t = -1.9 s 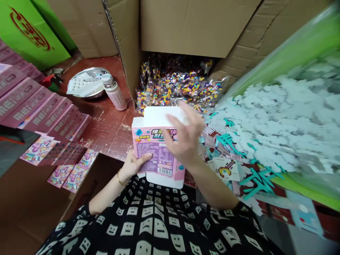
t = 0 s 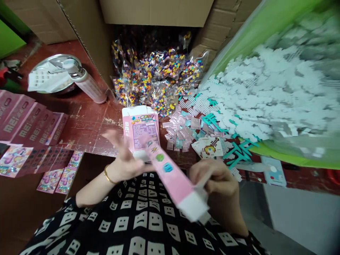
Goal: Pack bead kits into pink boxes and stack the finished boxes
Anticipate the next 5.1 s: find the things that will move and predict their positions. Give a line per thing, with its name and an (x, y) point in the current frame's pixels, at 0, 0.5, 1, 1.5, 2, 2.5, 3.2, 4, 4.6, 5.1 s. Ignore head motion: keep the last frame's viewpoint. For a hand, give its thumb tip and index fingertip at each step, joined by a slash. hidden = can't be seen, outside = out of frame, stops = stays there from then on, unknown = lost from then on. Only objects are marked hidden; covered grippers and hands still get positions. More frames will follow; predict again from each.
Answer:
pink bead kit box: (173, 177) (150, 156) (146, 145) (135, 144) (133, 143) stops
white pegboard: hidden (228, 173) (228, 173) (228, 173) (228, 173) (228, 175) (224, 156) (182, 147) (186, 149) (184, 152)
left hand: (156, 163)/(151, 152) (152, 154)/(146, 146) (148, 139)/(140, 135) (139, 132)/(131, 125) (137, 132)/(130, 126) unknown
right hand: (202, 186)/(192, 188) (165, 123)/(166, 122) (169, 121)/(165, 122) (209, 152)/(205, 135) (212, 142)/(212, 133) (241, 178)/(250, 186) (215, 149)/(216, 146) (222, 142)/(227, 149) (263, 171)/(274, 169) (270, 168)/(268, 171)

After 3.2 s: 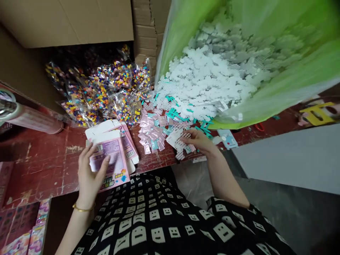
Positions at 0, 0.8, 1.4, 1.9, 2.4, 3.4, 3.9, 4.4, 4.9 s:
white pegboard: (184, 145) (153, 149) (158, 149) (157, 152) (156, 152) (141, 144) (116, 106) (123, 121) (132, 142)
printed pattern card: (176, 137) (176, 137) (176, 137) (176, 137) (176, 137) (163, 140) (128, 105) (128, 101) (135, 124)
clear bag of colorful beads: hidden hidden hidden hidden hidden hidden (126, 116) (130, 114) (139, 139)
left hand: (113, 157)/(101, 143) (159, 158)/(156, 158) (162, 160)/(159, 159) (160, 160)/(157, 161) (159, 161)/(157, 162) (142, 148)/(149, 146) (125, 111)/(116, 105) (130, 109)/(124, 105) (139, 130)/(138, 128)
right hand: (179, 140)/(181, 136) (188, 129)/(193, 134) (219, 143)/(225, 138) (220, 139)/(221, 142) (188, 134)/(190, 135) (166, 136)/(166, 133) (124, 104)/(130, 99) (123, 103)/(130, 96) (167, 112)/(170, 108)

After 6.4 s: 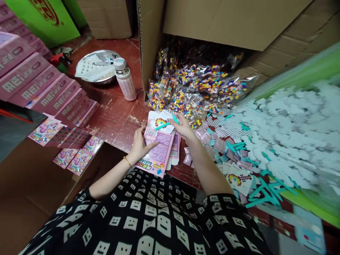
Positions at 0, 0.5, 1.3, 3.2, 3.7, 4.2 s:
pink bead kit box: (156, 150) (160, 167) (176, 181) outside stops
printed pattern card: (164, 123) (164, 147) hidden hidden hidden hidden
teal plastic tool: (168, 123) (175, 149) hidden hidden hidden hidden
left hand: (158, 142)/(146, 126) (165, 162)/(158, 152) (174, 161)/(165, 156) outside (75, 112)/(77, 99) (102, 125)/(107, 120)
right hand: (167, 120)/(171, 115) (169, 151)/(169, 145) (190, 169)/(201, 162) (176, 147)/(177, 143) unknown

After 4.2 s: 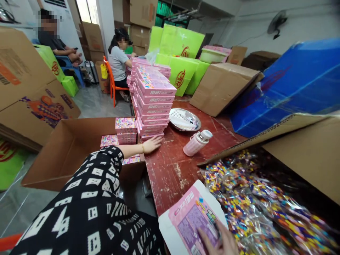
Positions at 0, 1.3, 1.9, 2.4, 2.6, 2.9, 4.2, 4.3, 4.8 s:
pink bead kit box: (194, 225) outside outside outside outside outside (198, 222) (195, 216) (195, 215)
clear bag of colorful beads: hidden hidden hidden hidden hidden hidden (256, 247) outside outside
left hand: (159, 150)/(164, 150) outside outside/(208, 249) outside outside/(212, 249) outside unknown
right hand: (199, 226)/(211, 216) outside outside outside outside unknown

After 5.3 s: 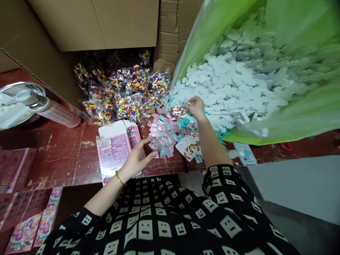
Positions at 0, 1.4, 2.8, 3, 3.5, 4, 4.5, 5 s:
pink bead kit box: (114, 154) (114, 154) (114, 154) (114, 154) (116, 156) (122, 177) (124, 171) (142, 179)
clear bag of colorful beads: (180, 110) (157, 162) hidden hidden hidden hidden hidden hidden
white pegboard: hidden (159, 155) (151, 168) (145, 171) hidden hidden hidden hidden
printed pattern card: (190, 147) (192, 145) (153, 153) (149, 155) (116, 117) (116, 151) hidden hidden
teal plastic tool: hidden hidden (146, 148) (140, 148) (111, 113) (110, 147) (110, 161) hidden
left hand: (156, 152)/(153, 139) (160, 155)/(158, 149) (153, 155)/(151, 148) (149, 158)/(147, 149) (100, 148)/(91, 142) (113, 155)/(103, 149) (117, 174)/(108, 170) (130, 177)/(125, 171)
right hand: (181, 101)/(186, 101) (198, 144)/(193, 145) (151, 142)/(153, 124) (142, 144)/(138, 139) (114, 108)/(117, 104) (111, 145)/(110, 143) (111, 162)/(114, 155) (142, 167)/(138, 158)

